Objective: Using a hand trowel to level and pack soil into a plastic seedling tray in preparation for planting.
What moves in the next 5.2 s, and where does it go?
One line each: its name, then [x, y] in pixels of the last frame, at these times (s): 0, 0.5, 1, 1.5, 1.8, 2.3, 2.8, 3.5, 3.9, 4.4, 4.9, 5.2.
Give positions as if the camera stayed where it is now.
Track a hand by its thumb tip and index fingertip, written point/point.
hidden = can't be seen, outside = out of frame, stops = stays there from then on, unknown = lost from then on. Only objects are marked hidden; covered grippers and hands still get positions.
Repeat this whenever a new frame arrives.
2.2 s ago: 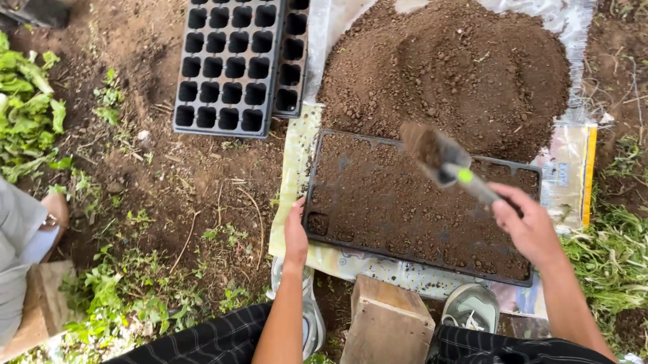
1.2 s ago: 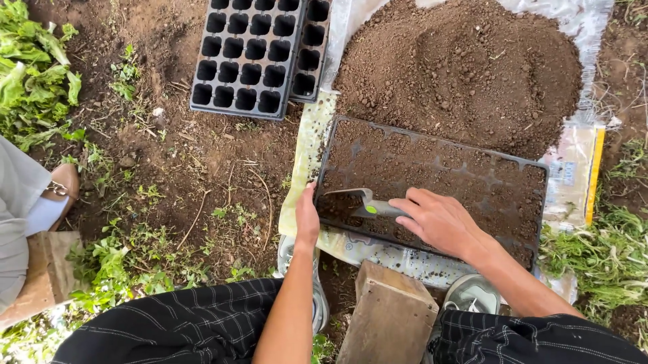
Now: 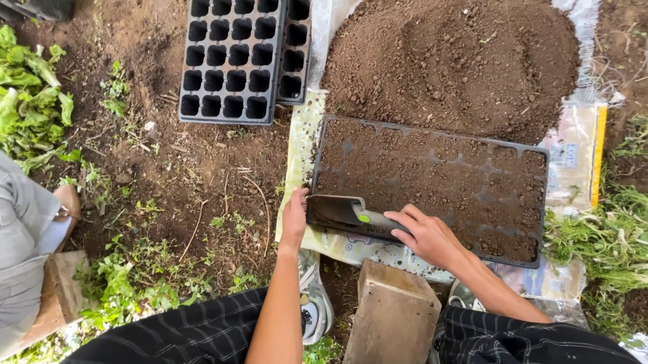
metal hand trowel with grey and green handle: [360, 215] [377, 211] [390, 210] [396, 197] [377, 201] [381, 165] [364, 154] [396, 119] [395, 123] [409, 120] [401, 142] [377, 190]
right hand: [396, 230]/[389, 216] [409, 235]/[403, 217] [421, 238]/[412, 218] [429, 221]/[421, 204] [410, 223]/[401, 206] [418, 183]/[409, 169] [398, 170]/[392, 156] [413, 150]/[409, 133] [416, 152]/[410, 135] [425, 153]/[420, 135] [423, 176]/[420, 157] [412, 204]/[403, 188]

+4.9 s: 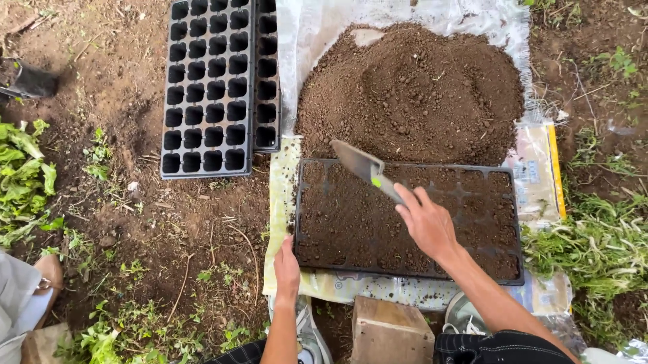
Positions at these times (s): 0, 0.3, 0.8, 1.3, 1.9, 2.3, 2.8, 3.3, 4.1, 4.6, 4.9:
metal hand trowel with grey and green handle: [375, 178] [359, 225] [358, 244] [377, 217] [387, 198] [391, 202] [359, 260] [354, 256] [433, 183] [483, 161] [458, 181]
right hand: [399, 208]/[394, 189] [394, 235]/[384, 220] [397, 249]/[385, 236] [414, 233]/[406, 220] [418, 220]/[409, 206] [418, 233]/[411, 219] [395, 280]/[381, 262] [390, 269]/[377, 256] [462, 213]/[461, 193] [489, 202]/[499, 180] [489, 209]/[489, 193]

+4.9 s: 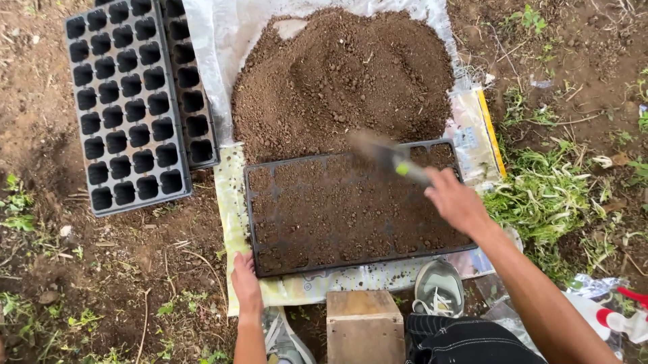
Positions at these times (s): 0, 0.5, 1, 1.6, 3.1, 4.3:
metal hand trowel with grey and green handle: [399, 165] [435, 149] [326, 214] [325, 159] [388, 178] [367, 183]
left hand: [237, 254]/[253, 250] [239, 253]/[252, 249] [237, 253]/[251, 251] [234, 254]/[251, 253] [215, 266]/[216, 258] [231, 240]/[240, 231]
right hand: [430, 186]/[428, 172] [454, 185]/[458, 168] [357, 233]/[353, 215] [341, 193]/[344, 178] [400, 218]/[407, 204] [397, 210]/[393, 193]

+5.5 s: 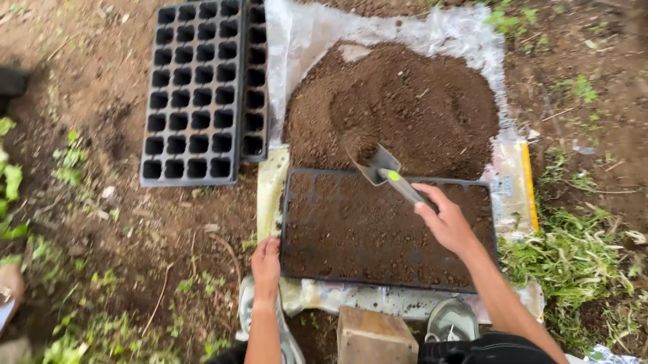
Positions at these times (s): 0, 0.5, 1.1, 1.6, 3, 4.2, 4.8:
metal hand trowel with grey and green handle: [390, 174] [343, 242] [411, 240] [456, 267] [438, 214] [376, 194] [461, 189]
left hand: [274, 244]/[278, 237] [275, 242]/[280, 236] [295, 235]/[285, 229] [309, 236]/[289, 221] [294, 253]/[286, 242] [269, 253]/[287, 247] [275, 251]/[289, 247]
right hand: [419, 206]/[414, 183] [379, 258]/[366, 242] [441, 273]/[436, 252] [487, 305]/[483, 284] [460, 251]/[459, 233] [402, 226]/[401, 206] [479, 229]/[486, 211]

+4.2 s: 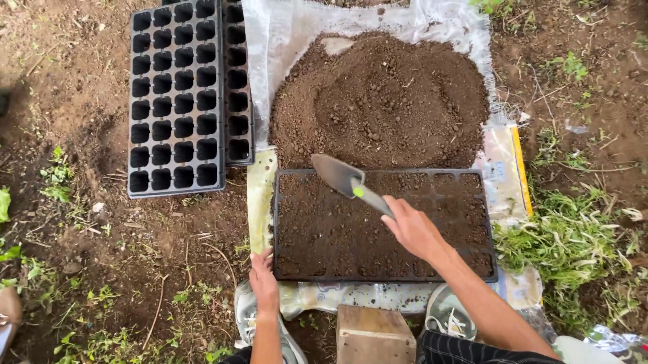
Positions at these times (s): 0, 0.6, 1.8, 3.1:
metal hand trowel with grey and green handle: [357, 189] [442, 179] [465, 204] [439, 151]
left hand: [253, 255]/[272, 247] [259, 253]/[275, 247] [267, 247]/[273, 241] [269, 246]/[268, 245]
right hand: [385, 219]/[382, 199] [460, 217]/[466, 199] [473, 243]/[480, 227] [461, 180]/[459, 178]

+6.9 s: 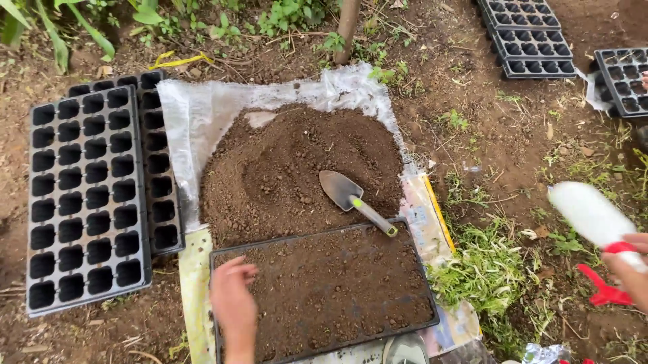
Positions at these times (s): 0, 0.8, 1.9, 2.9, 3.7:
white plastic spray bottle body: [590, 213] [473, 333] [481, 335] [450, 326] [455, 336]
red and white spray head with tube: [620, 271] [543, 327] [543, 297] outside outside
left hand: [234, 273]/[248, 265] [464, 360]/[459, 313] [473, 358]/[475, 312] [450, 352]/[443, 310] [451, 360]/[450, 316]
right hand: [612, 258]/[633, 234] [517, 344]/[527, 339] [529, 352]/[515, 296] outside outside

